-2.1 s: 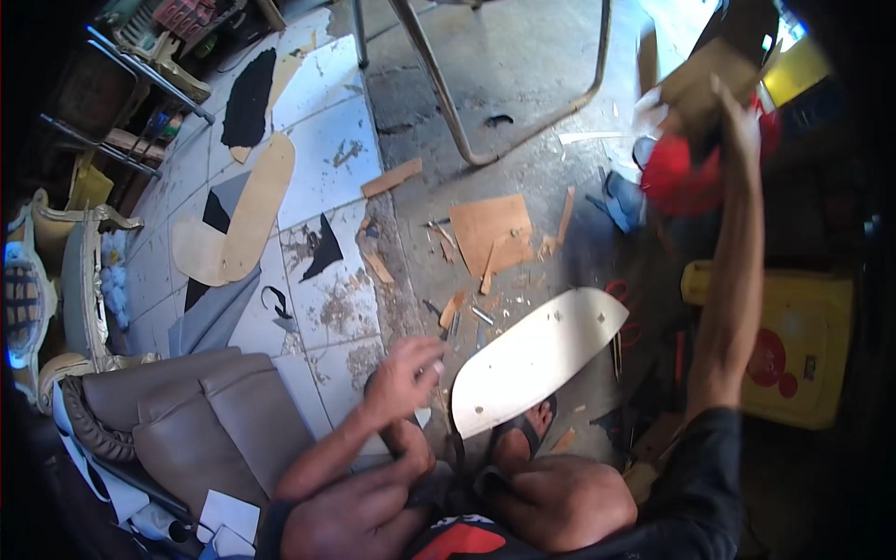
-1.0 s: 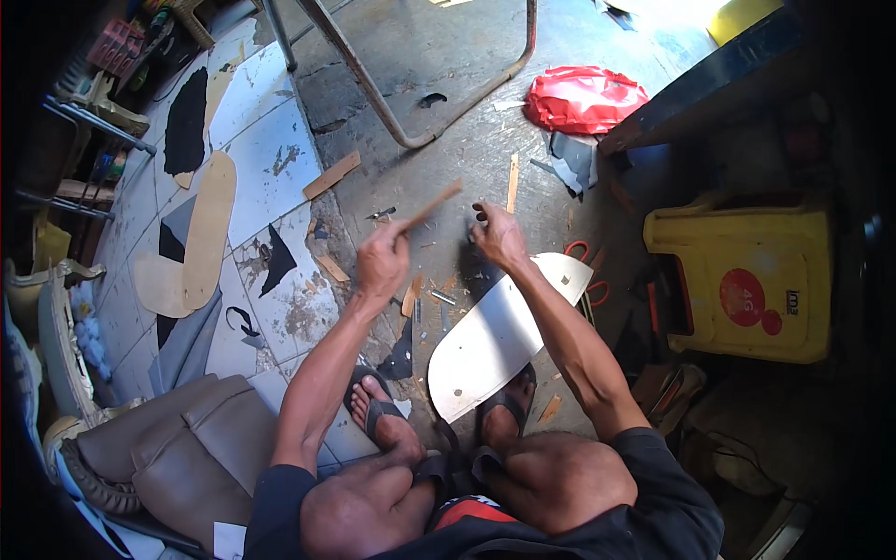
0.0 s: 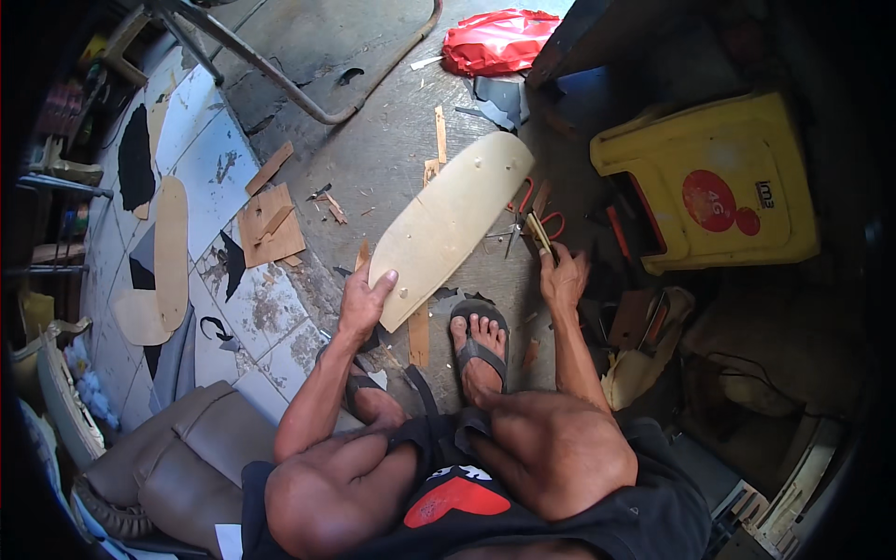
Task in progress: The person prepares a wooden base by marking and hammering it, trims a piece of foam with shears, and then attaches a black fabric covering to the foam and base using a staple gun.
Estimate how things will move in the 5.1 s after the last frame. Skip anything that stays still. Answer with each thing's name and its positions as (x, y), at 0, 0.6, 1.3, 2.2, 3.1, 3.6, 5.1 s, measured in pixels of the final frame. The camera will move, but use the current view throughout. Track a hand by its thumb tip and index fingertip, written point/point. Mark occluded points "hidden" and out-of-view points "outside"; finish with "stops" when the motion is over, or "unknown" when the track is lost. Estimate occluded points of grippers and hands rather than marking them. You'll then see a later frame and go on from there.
pale curved plywood base: (448, 227) (494, 270) (482, 259) stops
yellow-handled pliers: (539, 235) (511, 264) (440, 277) (442, 263) (448, 266) stops
left hand: (397, 274)/(397, 259) (452, 301)/(447, 280) (447, 268)/(436, 263) (451, 271)/(443, 266) (450, 272)/(441, 267) (448, 270)/(439, 263) (446, 276)/(445, 272)
right hand: (552, 254)/(564, 244) (519, 260)/(524, 244) (470, 276)/(483, 279) (474, 275)/(485, 277) (472, 271)/(487, 272) (470, 274)/(482, 285) (471, 306)/(482, 302)

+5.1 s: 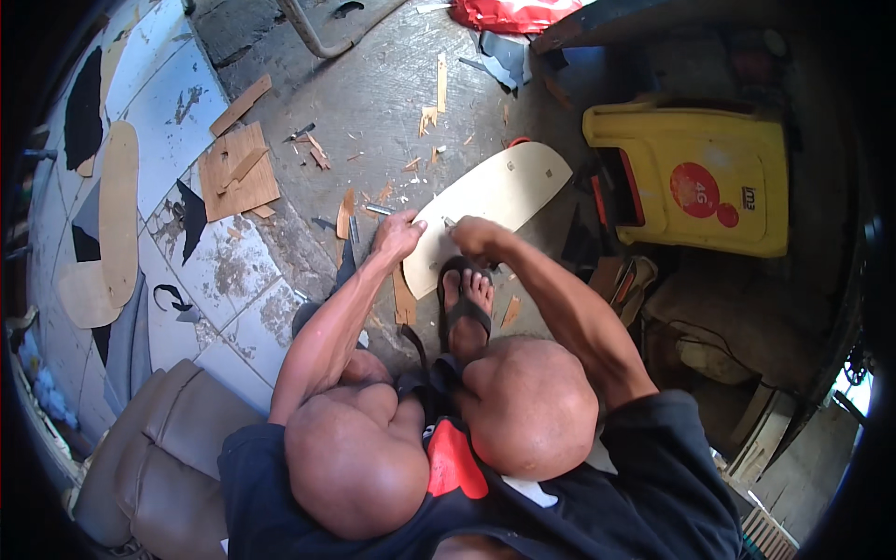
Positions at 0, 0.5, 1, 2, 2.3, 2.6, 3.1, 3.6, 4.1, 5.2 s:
right hand: (449, 262)/(459, 258) (437, 244)/(449, 248) (453, 245)/(464, 250) (452, 241)/(458, 237) (454, 244)/(459, 238) (462, 240)/(466, 231) (461, 236)/(466, 229) (456, 232)/(458, 222) (444, 227)/(455, 236) (441, 246)/(449, 245)

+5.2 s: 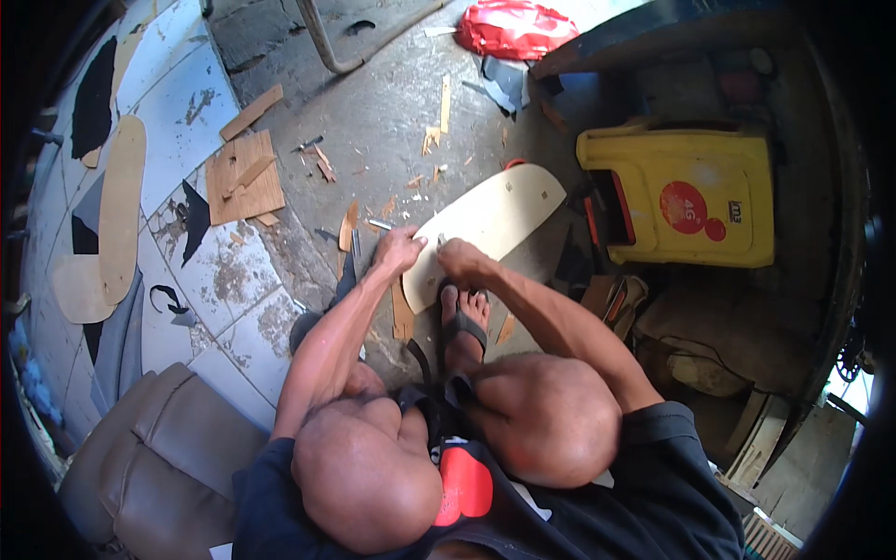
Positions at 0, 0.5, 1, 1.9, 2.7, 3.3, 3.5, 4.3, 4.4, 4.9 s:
yellow-handled pliers: (442, 242) (455, 237) (455, 234) (455, 228) (462, 234) (459, 243) (458, 241) (463, 247) (459, 249) (450, 253)
right hand: (443, 264)/(451, 264) (466, 247)/(475, 243) (474, 238)/(477, 233) (466, 234)/(470, 228) (470, 246)/(480, 239) (461, 247)/(473, 245) (468, 248)/(473, 245) (464, 239)/(462, 257) (464, 243)/(461, 263) (451, 244)/(446, 262)

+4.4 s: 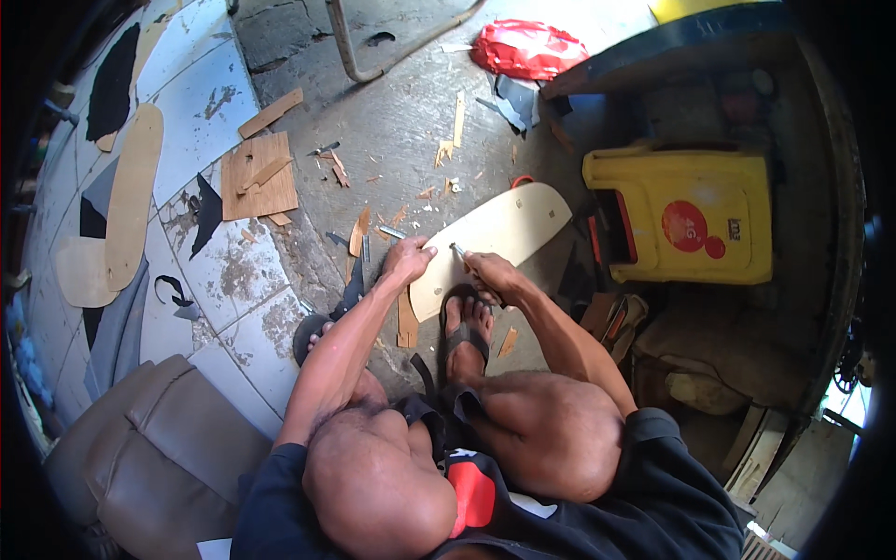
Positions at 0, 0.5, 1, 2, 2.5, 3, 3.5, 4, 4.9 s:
pale curved plywood base: (490, 242) (489, 242) (491, 241) (490, 242) (484, 246) (494, 236) (493, 248) (494, 254) (483, 266)
yellow-handled pliers: (463, 259) (456, 262) (463, 264) (461, 254) (453, 168) (492, 240) (521, 219) (515, 242) (463, 268)
left hand: (432, 252)/(427, 248) (431, 249)/(427, 244) (434, 250)/(430, 246) (434, 250)/(431, 248) (450, 251)/(437, 237) (441, 254)/(437, 241) (448, 261)/(442, 243) (468, 283)/(468, 281) (441, 298)/(446, 290)
right hand: (468, 253)/(465, 273) (455, 254)/(450, 272) (458, 247)/(452, 266) (460, 259)/(464, 274) (449, 183)/(457, 180) (473, 249)/(473, 241) (491, 220)/(488, 215) (490, 254)/(491, 252) (453, 288)/(459, 280)

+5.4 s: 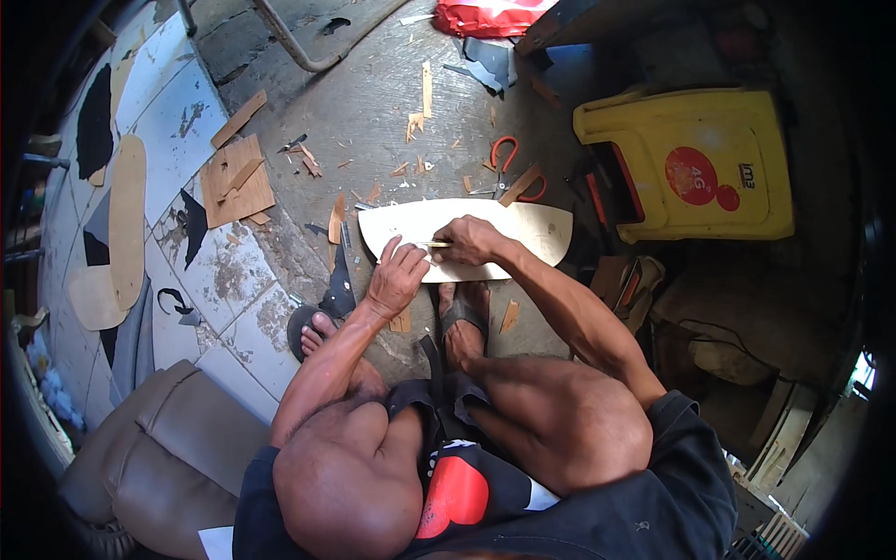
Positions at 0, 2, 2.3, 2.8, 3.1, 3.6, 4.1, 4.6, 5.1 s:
pale curved plywood base: (466, 241) (467, 218) (474, 217) stops
yellow-handled pliers: (438, 245) hidden hidden hidden (576, 223) stops
orange-handled claw hammer: (596, 202) (596, 202) (596, 202) (596, 202) (596, 202) (596, 202) (596, 202) (597, 195) (502, 234)
left hand: (420, 270)/(424, 263) (438, 247)/(444, 237) (434, 246)/(441, 237) (426, 251)/(436, 236) (419, 250)/(426, 242) (425, 247)/(430, 239) (427, 248)/(431, 242) (426, 247)/(430, 237) (425, 246)/(430, 234)
right hand: (438, 258)/(441, 251) (463, 120)/(464, 109) (437, 41)/(431, 32) (459, 53)/(458, 48) (473, 138)/(463, 137) (438, 232)/(438, 227) (451, 226)/(451, 216) (564, 244)/(574, 236) (504, 262)/(510, 238)

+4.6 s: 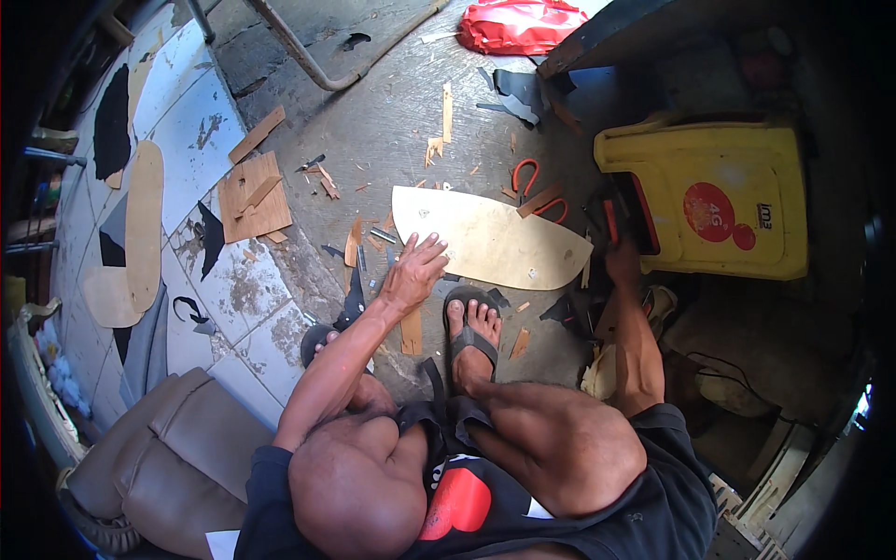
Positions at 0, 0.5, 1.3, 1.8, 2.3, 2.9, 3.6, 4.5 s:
pale curved plywood base: (491, 238) (488, 237) (488, 236) (489, 235) (493, 227) (483, 237) (436, 297) (419, 309)
orange-handled claw hammer: (612, 225) (515, 266) (478, 283) (474, 277) (595, 270) (604, 273) stops
left hand: (439, 272)/(444, 263) (439, 272)/(444, 259) (427, 267)/(434, 262) (427, 266)/(433, 261) (441, 259)/(453, 240) (441, 240)/(443, 222) (383, 280)/(382, 281) (374, 328)/(373, 316)
right hand: (576, 272)/(587, 265) (516, 292)/(523, 267) (480, 302)/(481, 293) (488, 295)/(489, 289) (582, 288)/(592, 283) (538, 251)/(537, 233) (512, 225)/(518, 222) (512, 207)/(509, 208)

